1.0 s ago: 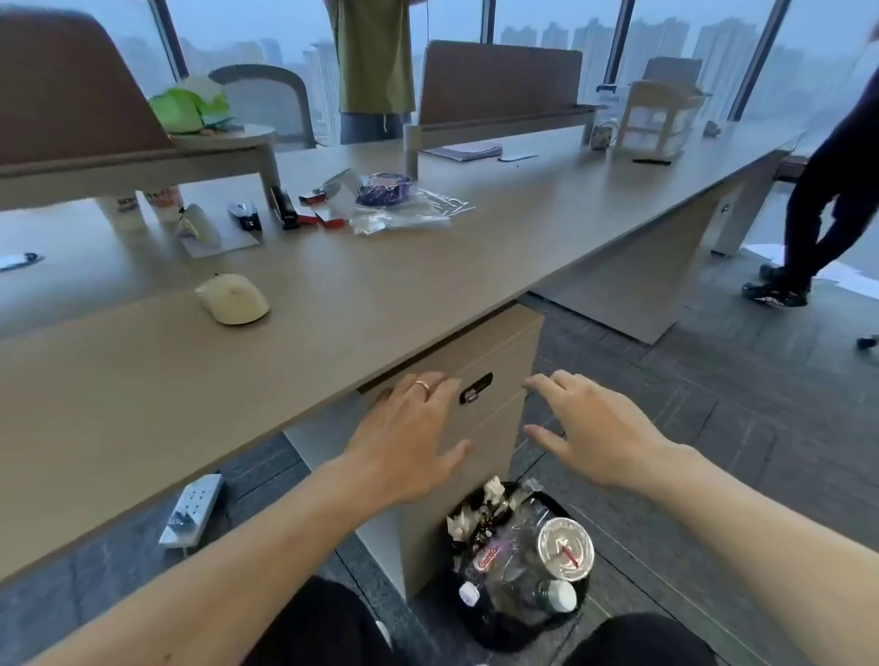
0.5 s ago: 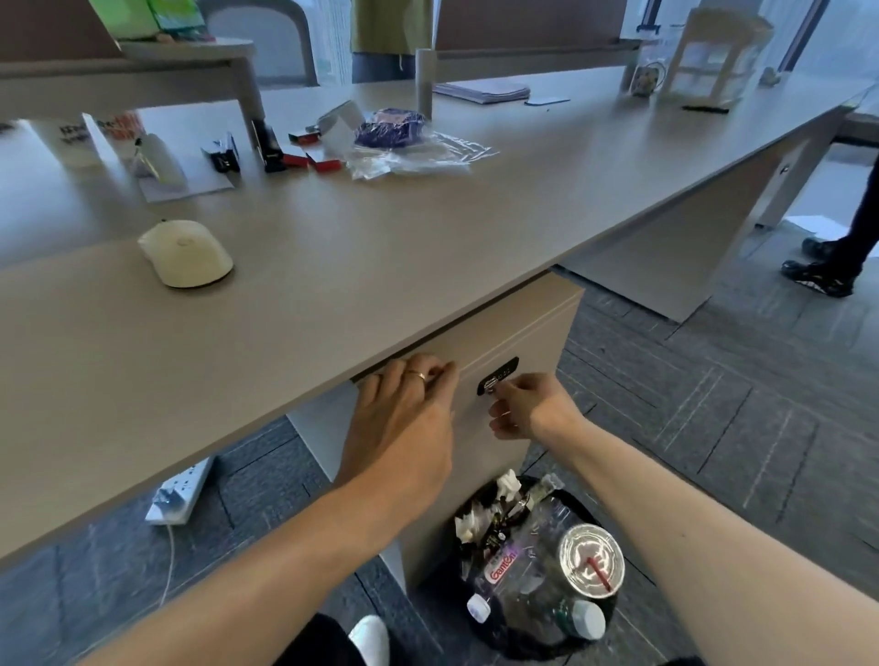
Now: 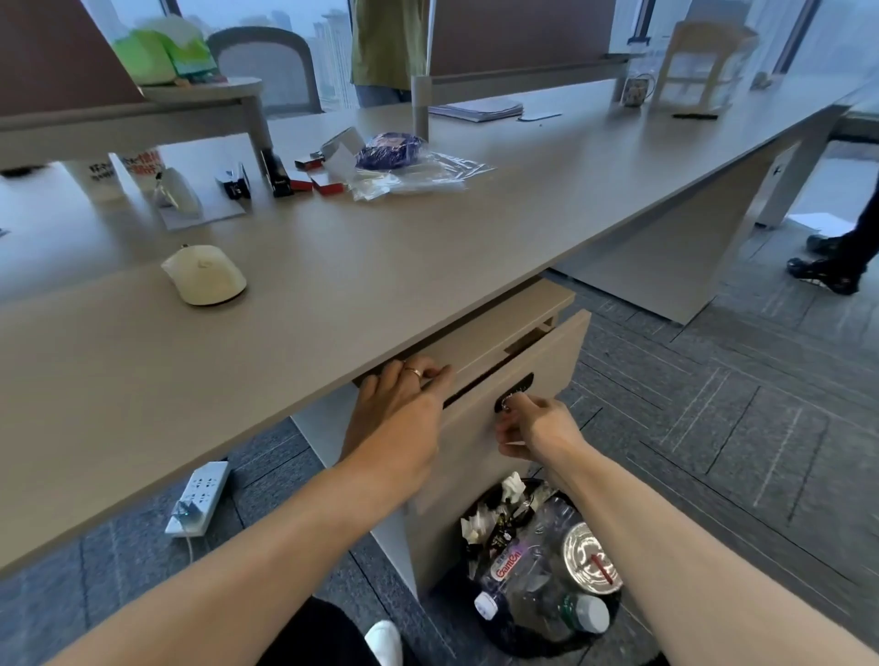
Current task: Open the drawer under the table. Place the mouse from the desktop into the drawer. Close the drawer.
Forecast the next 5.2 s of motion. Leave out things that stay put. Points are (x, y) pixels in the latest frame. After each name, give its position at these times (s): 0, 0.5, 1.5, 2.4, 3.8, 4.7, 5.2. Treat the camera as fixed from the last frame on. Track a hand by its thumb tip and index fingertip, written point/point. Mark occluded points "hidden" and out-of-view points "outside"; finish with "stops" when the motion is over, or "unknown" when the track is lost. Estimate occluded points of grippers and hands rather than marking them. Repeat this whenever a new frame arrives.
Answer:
light wooden drawer: (512, 384) (569, 472) (562, 476) (562, 488) stops
white computer mouse: (205, 275) (205, 275) (205, 275) (165, 265) (567, 338) (530, 440) (529, 447)
left hand: (412, 427)/(452, 354) (423, 436)/(450, 362) (461, 398)/(474, 329) (37, 350)/(19, 316) (317, 343)/(308, 278) (420, 414)/(446, 362) (420, 417)/(438, 365)
right hand: (508, 402)/(503, 410) (647, 506)/(630, 523) (685, 407)/(712, 410) (120, 291)/(143, 233) (553, 369)/(559, 297) (541, 465)/(521, 412) (527, 477)/(525, 409)

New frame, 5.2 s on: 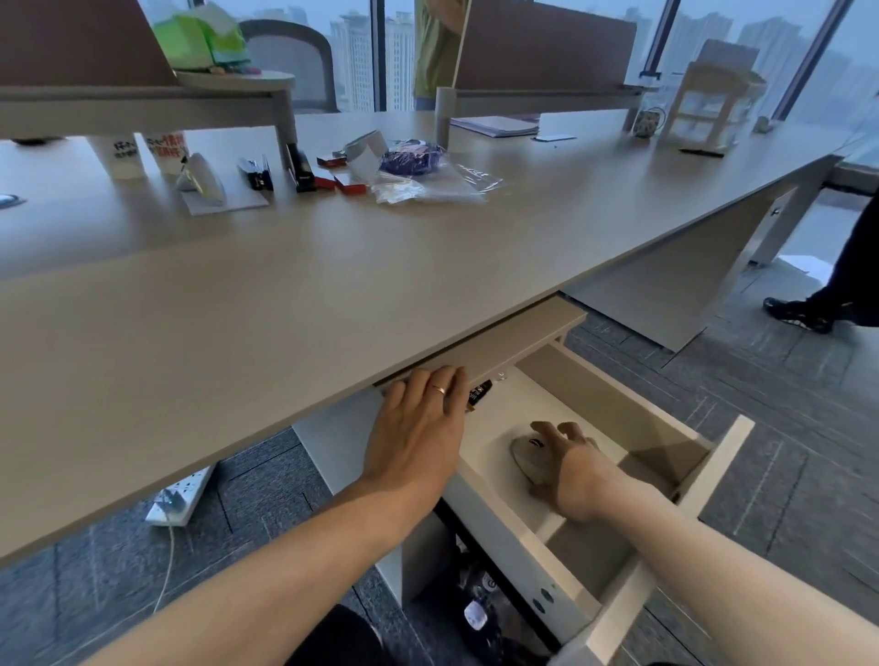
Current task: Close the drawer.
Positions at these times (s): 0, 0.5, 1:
light wooden drawer: (577, 501) (590, 509) (542, 450)
white computer mouse: (537, 460) (558, 481) (558, 481)
left hand: (436, 422)/(456, 372) (447, 439)/(456, 378) (472, 422)/(462, 374)
right hand: (532, 489)/(532, 422) (685, 473)/(689, 478) (598, 414)/(595, 417)

